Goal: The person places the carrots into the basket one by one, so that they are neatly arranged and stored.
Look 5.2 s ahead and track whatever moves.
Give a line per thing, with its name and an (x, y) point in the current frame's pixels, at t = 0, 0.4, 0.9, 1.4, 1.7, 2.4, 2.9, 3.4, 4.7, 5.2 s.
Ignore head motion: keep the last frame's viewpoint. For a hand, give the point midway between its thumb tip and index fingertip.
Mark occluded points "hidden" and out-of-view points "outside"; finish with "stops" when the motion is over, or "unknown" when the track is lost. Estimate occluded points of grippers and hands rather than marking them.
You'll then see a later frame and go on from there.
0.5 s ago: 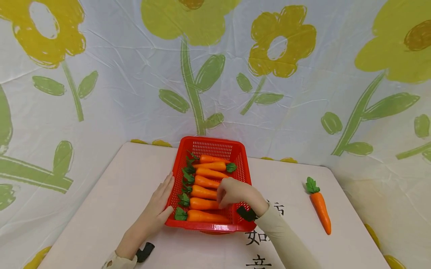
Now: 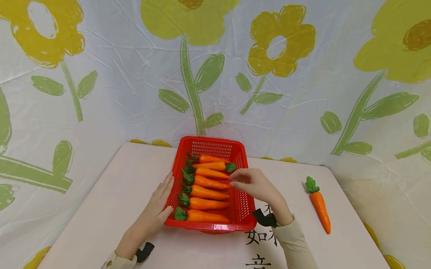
orange toy carrot with green leaves: (319, 205) (319, 205) (319, 205) (319, 205) (319, 205) (318, 204) (318, 202) (315, 190) (268, 158) (230, 166)
right hand: (232, 184) (272, 170) (319, 174) (339, 196) (332, 210) (325, 221) (325, 219) (323, 206) (275, 178) (242, 185)

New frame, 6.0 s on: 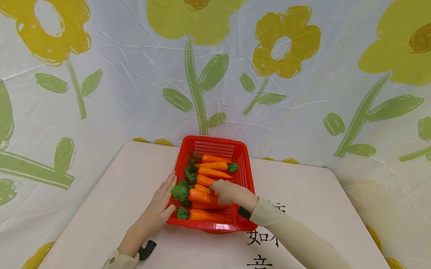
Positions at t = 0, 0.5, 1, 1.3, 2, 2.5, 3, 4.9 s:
orange toy carrot with green leaves: (200, 197) (201, 206) (202, 209) (207, 194) (218, 195) (219, 206) (214, 209) (218, 211)
right hand: (216, 202) (207, 203) (191, 203) (199, 185) (227, 190) (232, 202) (223, 210) (219, 207)

